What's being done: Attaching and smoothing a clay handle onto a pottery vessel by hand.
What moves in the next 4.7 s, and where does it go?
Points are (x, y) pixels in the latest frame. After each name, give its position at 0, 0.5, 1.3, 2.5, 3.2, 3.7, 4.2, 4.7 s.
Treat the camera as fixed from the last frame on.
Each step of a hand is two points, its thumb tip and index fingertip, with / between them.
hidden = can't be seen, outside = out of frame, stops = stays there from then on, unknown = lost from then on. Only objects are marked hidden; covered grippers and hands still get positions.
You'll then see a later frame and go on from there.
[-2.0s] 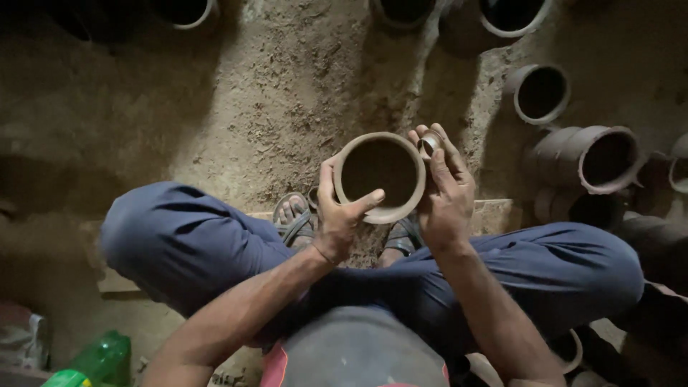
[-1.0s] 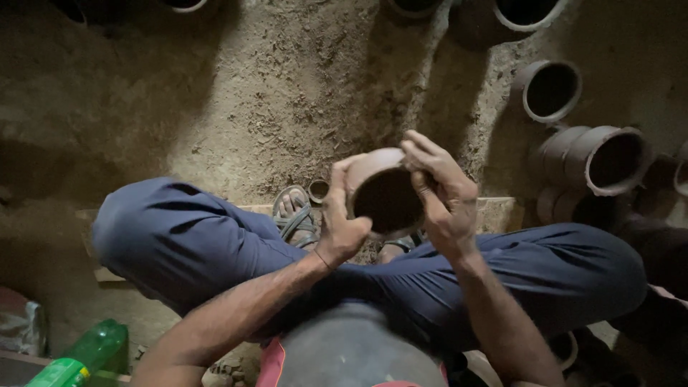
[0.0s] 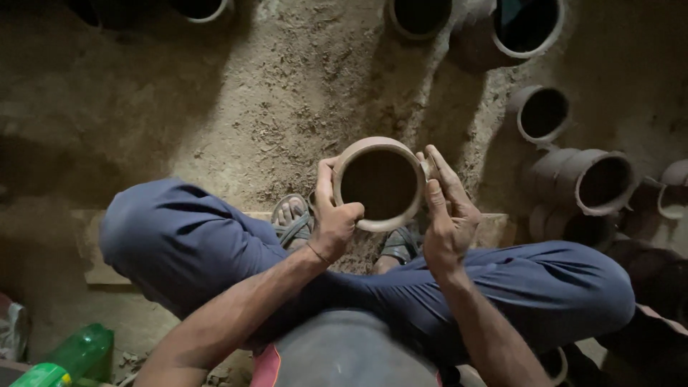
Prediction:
small clay pot: (378, 184) (376, 184) (379, 186) (383, 190) (385, 206) (397, 232) (391, 214) (390, 245)
small ring-shaped scraping tool: (427, 167) (423, 166) (427, 167) (429, 158) (409, 175) (382, 201) (420, 181) (380, 218)
left hand: (359, 208)/(351, 163) (355, 209)/(348, 165) (358, 214)/(351, 170) (388, 203)/(350, 167) (361, 223)/(358, 172) (371, 230)/(377, 188) (362, 217)/(369, 176) (381, 231)/(383, 208)
right hand: (431, 180)/(435, 151) (429, 180)/(431, 154) (433, 184)/(435, 158) (438, 162)/(428, 140) (416, 185)/(413, 158) (390, 212)/(376, 193) (422, 192)/(419, 166) (377, 240)/(363, 217)

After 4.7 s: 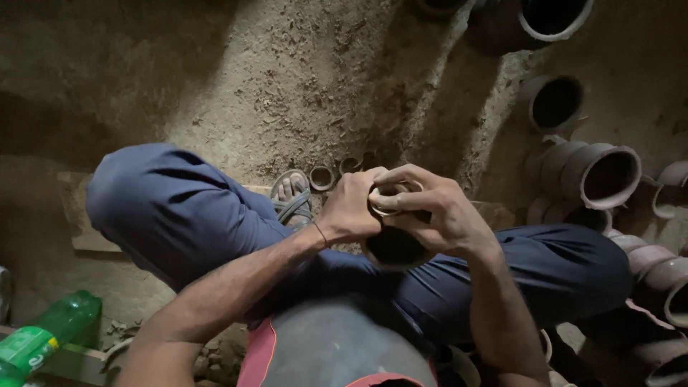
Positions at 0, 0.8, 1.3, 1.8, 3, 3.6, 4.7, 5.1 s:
small clay pot: (398, 228) (380, 229) (381, 179) (366, 96) (401, 196) (392, 150) (405, 207) (402, 221)
small ring-shaped scraping tool: (391, 199) (407, 207) (443, 177) (384, 179) (455, 184) (492, 155) (442, 180) (403, 189)
left hand: (389, 213)/(392, 190) (371, 216)/(397, 186) (355, 168)/(367, 122) (343, 121)/(314, 83) (383, 196)/(402, 150) (356, 159)/(369, 109) (380, 203)/(398, 163) (393, 194)/(401, 173)
right hand: (386, 221)/(374, 197) (400, 229)/(389, 184) (420, 191)/(444, 144) (387, 184)/(402, 151) (429, 203)/(448, 153) (481, 168)/(497, 132) (446, 195)/(444, 166) (410, 210)/(400, 187)

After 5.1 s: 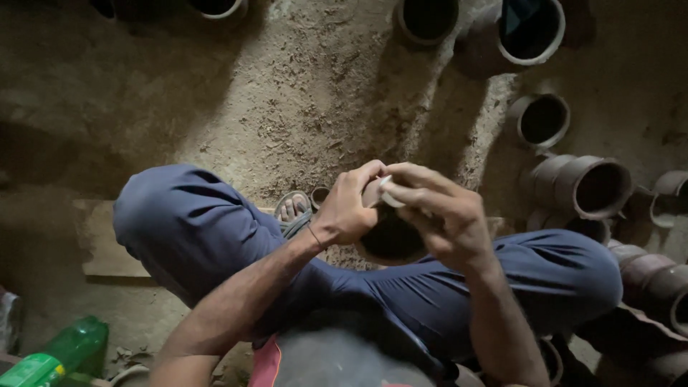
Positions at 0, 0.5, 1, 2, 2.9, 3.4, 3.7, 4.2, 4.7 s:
small clay pot: (393, 224) (399, 203) (424, 203) (388, 216) (398, 215) (389, 218) (389, 218) (390, 217) (386, 212)
small ring-shaped scraping tool: (391, 191) (485, 158) (449, 152) (418, 202) (437, 227) (421, 211) (419, 210) (419, 214) (416, 216)
left hand: (385, 200)/(390, 181) (382, 183)/(391, 169) (399, 276)/(386, 133) (382, 185)/(376, 209) (386, 194)/(383, 211) (381, 193)/(375, 221) (382, 195)/(375, 221) (382, 196)/(382, 215) (380, 194)/(371, 214)
right hand: (399, 211)/(388, 189) (487, 168)/(462, 145) (485, 152)/(440, 142) (398, 205)/(423, 174) (413, 222)/(426, 201) (398, 215)/(425, 183) (398, 215)/(422, 185) (399, 226)/(417, 191) (392, 226)/(417, 192)

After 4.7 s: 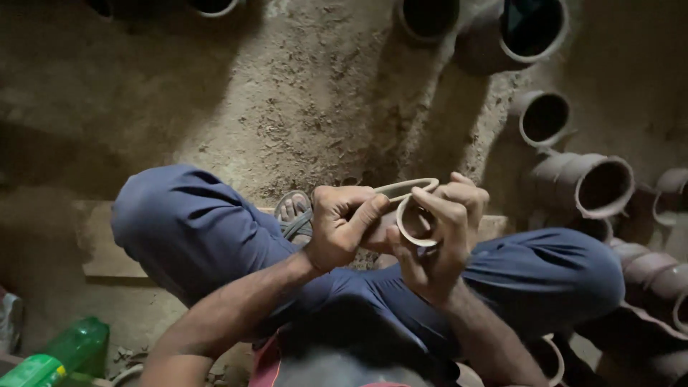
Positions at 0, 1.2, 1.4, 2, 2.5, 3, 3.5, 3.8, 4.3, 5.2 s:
small clay pot: (389, 215) (388, 211) (383, 205) (382, 190) (380, 224) (380, 224) (392, 207) (382, 187) stops
small ring-shaped scraping tool: (419, 220) (420, 230) (410, 235) (464, 173) (400, 203) (403, 206) (457, 214) (463, 188) (430, 230) (405, 234)
left hand: (383, 196)/(374, 216) (365, 175)/(375, 209) (353, 160)/(383, 180) (342, 162)/(360, 190) (376, 184)/(381, 204) (374, 182)/(379, 211) (367, 183)/(374, 207) (355, 162)/(378, 168) (336, 150)/(378, 153) (345, 169)/(384, 164)
right hand: (394, 230)/(422, 196) (390, 222)/(423, 201) (379, 227)/(411, 205) (451, 173)/(458, 157) (376, 216)/(400, 178) (386, 221)/(400, 179) (430, 215)/(443, 176) (453, 202)/(468, 164) (405, 239)/(437, 209) (389, 242)/(409, 211)

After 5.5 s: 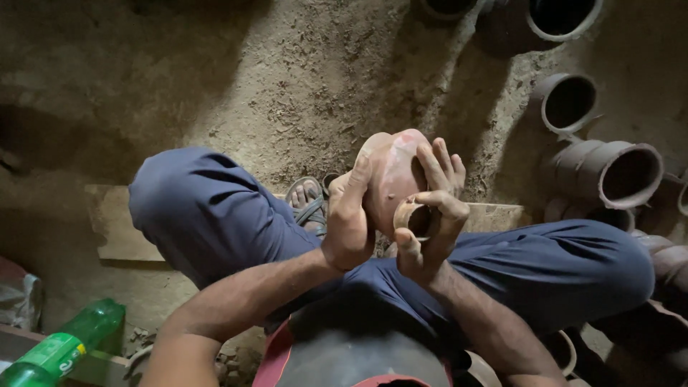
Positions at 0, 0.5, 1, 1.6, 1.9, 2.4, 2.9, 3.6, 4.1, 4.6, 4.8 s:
small clay pot: (397, 181) (397, 179) (396, 179) (406, 176) (418, 199) (425, 109) (446, 135) (430, 132) (422, 120) stops
small ring-shaped scraping tool: (416, 219) (415, 219) (413, 230) (433, 199) (423, 140) (514, 43) (479, 91) (492, 118) (459, 132) (461, 135) (476, 127)
left hand: (357, 159)/(398, 157) (364, 165)/(401, 162) (373, 174)/(407, 169) (387, 177)/(408, 194) (421, 250)/(408, 238) (396, 57)/(424, 54) (431, 143)/(413, 166) (407, 89)/(397, 137) (426, 98)/(423, 133) (431, 111)/(420, 138) (434, 114)/(424, 145)
right hand: (404, 231)/(423, 195) (398, 234)/(419, 194) (401, 237)/(421, 200) (441, 196)/(436, 173) (452, 123)/(391, 136) (525, 27)/(521, 21) (494, 90)/(455, 80) (475, 146)/(476, 96) (438, 155)/(460, 103) (438, 158)/(457, 110) (449, 140)/(472, 102)

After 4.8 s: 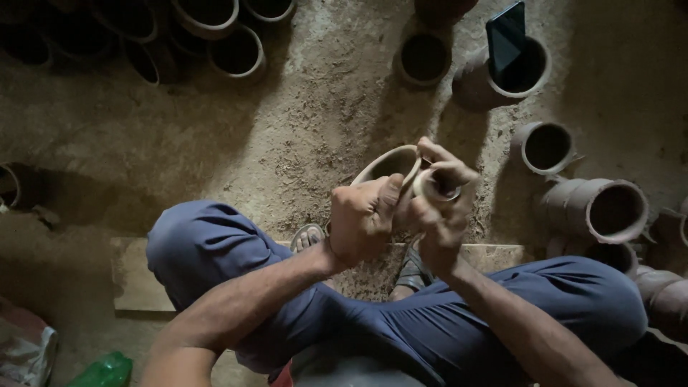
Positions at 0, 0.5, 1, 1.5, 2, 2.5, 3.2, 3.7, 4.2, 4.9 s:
small clay pot: (391, 183) (399, 190) (413, 204) (410, 210) (403, 196) (400, 192) (401, 211) (402, 211) (399, 210) (413, 202)
small ring-shaped scraping tool: (439, 186) (438, 193) (465, 161) (468, 170) (474, 156) (459, 155) (438, 187) (438, 193) (438, 193) (455, 230)
left hand: (398, 179)/(398, 202) (396, 183)/(395, 206) (386, 178)/(386, 212) (382, 176)/(376, 212) (391, 177)/(391, 198) (385, 170)/(387, 197) (392, 186)/(375, 214) (391, 188)/(372, 212) (393, 190)/(376, 214) (389, 192)/(367, 215)
right hand: (417, 198)/(433, 166) (420, 210)/(434, 174) (465, 172)/(452, 152) (463, 196)/(454, 151) (458, 168)/(478, 119) (444, 174)/(488, 110) (423, 195)/(443, 155) (421, 214)/(441, 160) (423, 217)/(438, 160) (432, 243)/(453, 194)

